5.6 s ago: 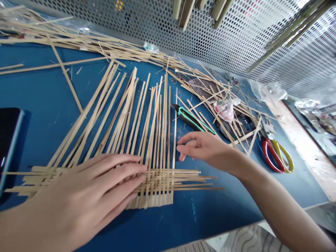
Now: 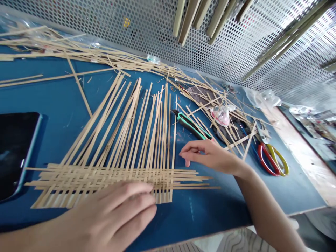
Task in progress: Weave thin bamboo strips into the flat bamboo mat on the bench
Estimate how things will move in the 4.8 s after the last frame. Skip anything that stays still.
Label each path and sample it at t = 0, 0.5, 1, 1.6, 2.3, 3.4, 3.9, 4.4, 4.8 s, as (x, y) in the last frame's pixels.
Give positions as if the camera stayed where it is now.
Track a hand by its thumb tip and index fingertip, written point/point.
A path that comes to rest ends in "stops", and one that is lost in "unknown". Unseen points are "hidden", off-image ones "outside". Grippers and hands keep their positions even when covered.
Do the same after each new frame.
thin bamboo strip: (116, 170) (121, 172) (126, 173) (120, 173) (119, 172) (127, 172) (122, 173) (118, 174) (119, 172)
left hand: (138, 227)/(159, 210) (173, 168)/(171, 170) (77, 163)/(101, 153) (37, 162)/(51, 165) (52, 150)/(55, 162) (58, 160)/(49, 170) (46, 162)/(44, 173) (44, 160)/(56, 162) (27, 166)/(54, 160)
right hand: (181, 156)/(181, 160) (169, 149)/(179, 157) (182, 172)/(192, 175) (182, 175)/(194, 180) (181, 172)/(193, 182) (186, 173)/(189, 175) (179, 176)/(185, 177) (174, 174)/(184, 176) (174, 171)/(183, 176)

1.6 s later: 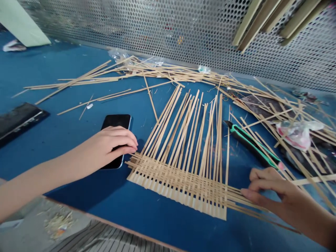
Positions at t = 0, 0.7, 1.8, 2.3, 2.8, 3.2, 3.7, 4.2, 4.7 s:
left hand: (134, 147)/(136, 151) (140, 140)/(138, 149) (137, 147)/(133, 153) (133, 147)/(132, 155) (134, 146)/(138, 149) (126, 148)/(138, 148) (139, 141)/(140, 144) (165, 159)/(159, 167) (163, 155)/(159, 163)
right hand: (242, 192)/(252, 203) (241, 189)/(252, 206) (244, 192)/(244, 195) (239, 193)/(241, 196) (231, 188)/(238, 194) (229, 185)/(237, 193) (227, 184)/(237, 194) (224, 184)/(234, 192) (226, 177)/(235, 191)

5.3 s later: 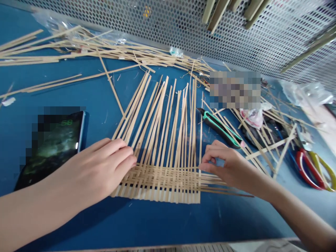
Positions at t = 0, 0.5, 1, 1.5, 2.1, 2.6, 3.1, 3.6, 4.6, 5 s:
thin bamboo strip: (150, 167) (149, 166) (150, 168) (150, 167) (150, 169) (147, 167) (147, 166) (152, 169) (166, 163) (164, 165)
left hand: (127, 159)/(133, 165) (118, 160)/(132, 166) (133, 159)/(129, 167) (125, 166)/(132, 167) (130, 160)/(132, 164) (126, 168)/(130, 167) (129, 171)/(129, 168) (127, 171)/(146, 166) (199, 165)/(195, 167) (187, 152)/(185, 155)
right hand: (200, 164)/(208, 172) (202, 165)/(208, 169) (197, 165)/(206, 171) (196, 161)/(206, 170) (167, 170)/(172, 174) (166, 169)/(170, 179) (165, 176)/(168, 188) (199, 139)/(199, 139) (210, 150)/(209, 152) (209, 172)/(208, 164)

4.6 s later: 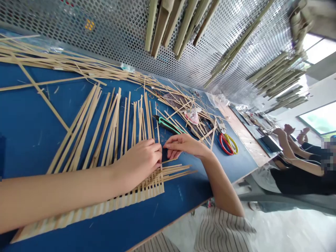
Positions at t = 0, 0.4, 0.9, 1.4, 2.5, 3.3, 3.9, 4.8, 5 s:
thin bamboo strip: (129, 170) (126, 172) (113, 176) (103, 180) (110, 180) (101, 182) (102, 178) stops
left hand: (160, 162)/(156, 165) (145, 153)/(144, 157) unknown
right hand: (163, 147)/(165, 150) (165, 164)/(166, 160) (165, 163)/(174, 168) (165, 165)/(174, 170) (164, 167)/(174, 169) (111, 180)/(112, 178) (112, 175)/(114, 180) (113, 176)/(119, 184) (114, 179)/(112, 185)

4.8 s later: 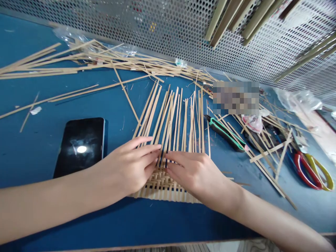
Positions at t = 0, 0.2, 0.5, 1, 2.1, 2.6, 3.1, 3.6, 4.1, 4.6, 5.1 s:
thin bamboo strip: (161, 167) (161, 166) (161, 165) (162, 159) (167, 160) (164, 160) (171, 162) (170, 150) (174, 137) (175, 137) (176, 130)
right hand: (171, 168)/(174, 177) (171, 172)/(168, 175) (174, 174)/(165, 170) (175, 173)/(164, 164) (218, 173)/(222, 178) (210, 170)/(215, 169) (185, 166)/(189, 167) (189, 157)/(189, 169) (221, 124)/(222, 124) (215, 131)/(222, 132) (220, 133)/(224, 127)

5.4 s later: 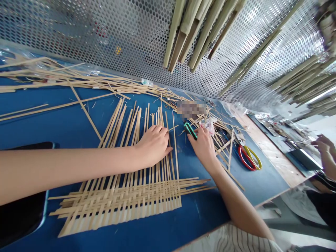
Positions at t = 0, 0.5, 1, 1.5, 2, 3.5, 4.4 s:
left hand: (172, 148)/(167, 136) (172, 145)/(166, 137) (173, 144)/(170, 136) (149, 135)/(148, 132) (93, 153)/(89, 154) unknown
right hand: (190, 135)/(192, 132) (170, 144)/(174, 140) (174, 139)/(176, 144) (185, 135)/(187, 136) (177, 136)/(180, 138) (176, 141)/(180, 142) (177, 141)/(181, 143)

